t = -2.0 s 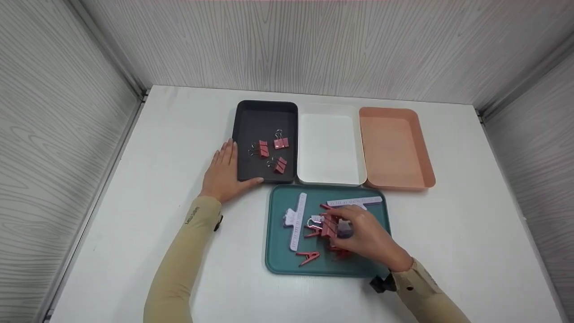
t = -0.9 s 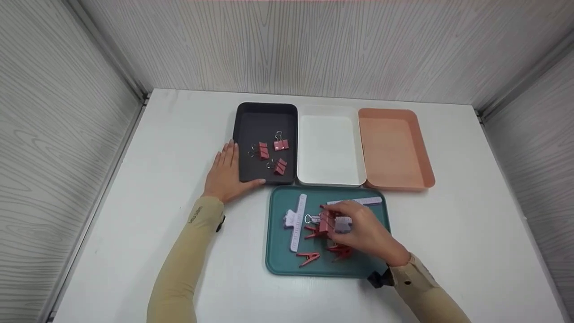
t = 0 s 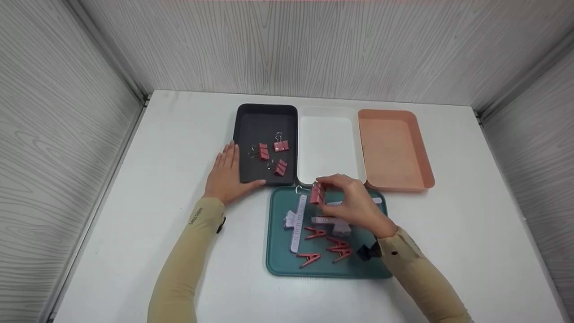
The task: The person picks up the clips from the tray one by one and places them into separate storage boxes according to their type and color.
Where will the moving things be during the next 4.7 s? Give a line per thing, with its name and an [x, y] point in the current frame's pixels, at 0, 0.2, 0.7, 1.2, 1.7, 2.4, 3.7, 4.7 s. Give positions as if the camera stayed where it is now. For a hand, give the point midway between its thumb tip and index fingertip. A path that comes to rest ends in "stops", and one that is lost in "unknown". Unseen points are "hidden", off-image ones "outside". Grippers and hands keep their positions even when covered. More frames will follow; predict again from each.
pink binder clip: [317, 194] [312, 184] [296, 160] [275, 138] [268, 133] stops
right hand: [313, 189] [309, 178] [292, 155] [272, 134] [265, 129] [270, 119] [306, 126] [327, 175]

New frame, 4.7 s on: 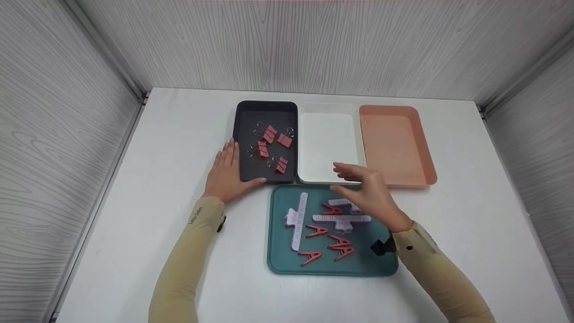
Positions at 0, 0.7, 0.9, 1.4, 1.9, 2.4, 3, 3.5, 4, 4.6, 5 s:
red clothespin: [332, 210] [332, 210] [331, 210] [331, 210] [326, 210] [325, 209] [325, 209] [332, 199] [340, 188] [346, 172] [342, 164]
right hand: [328, 172] [327, 202] [327, 205] [326, 206] [321, 208] [319, 206] [321, 204] [326, 196] [335, 186] [343, 170] [337, 161]

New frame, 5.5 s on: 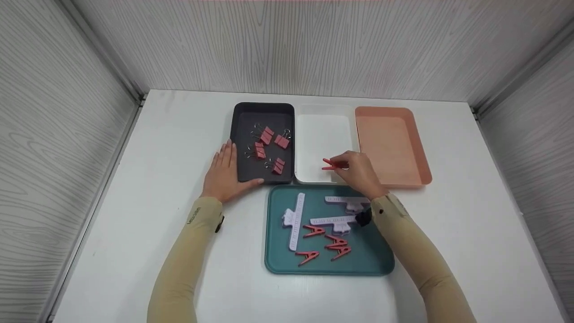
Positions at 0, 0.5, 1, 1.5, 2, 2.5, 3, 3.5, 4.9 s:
right hand: [327, 162] [327, 158] [330, 158] [336, 159] [338, 165] [335, 172] [331, 180] [325, 188] [312, 214]

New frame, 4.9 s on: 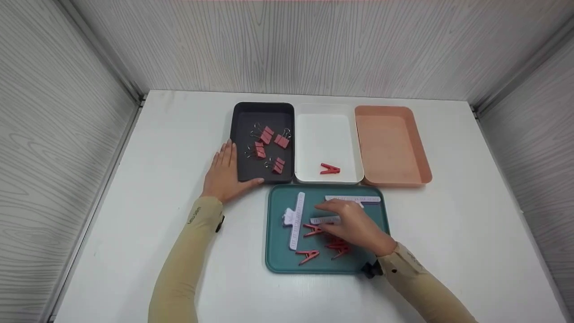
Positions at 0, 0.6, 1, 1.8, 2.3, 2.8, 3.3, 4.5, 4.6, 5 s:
red clothespin: [313, 230] [314, 229] [314, 230] [314, 232] [314, 230] [319, 221] [326, 209] [345, 169] [345, 166] [345, 157]
right hand: [312, 213] [306, 223] [305, 228] [305, 228] [307, 226] [314, 219] [319, 206] [339, 167] [339, 164] [339, 156]

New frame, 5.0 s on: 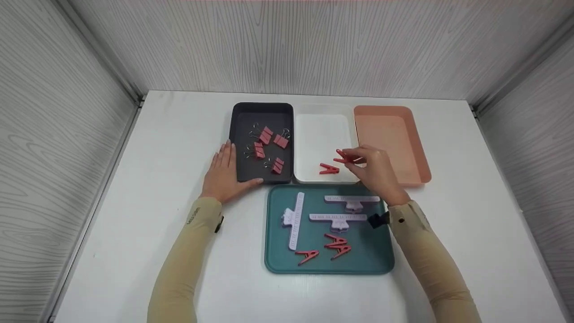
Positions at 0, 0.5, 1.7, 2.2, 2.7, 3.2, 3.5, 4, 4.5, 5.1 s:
right hand: [338, 156] [334, 152] [332, 147] [335, 151] [337, 161] [339, 172] [339, 180] [337, 189] [337, 199] [338, 206]

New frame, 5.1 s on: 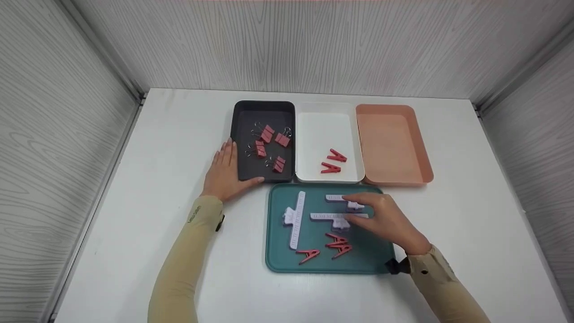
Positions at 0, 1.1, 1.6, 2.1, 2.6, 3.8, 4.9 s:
right hand: [339, 205] [336, 234] [333, 238] [329, 239] [320, 235] stops

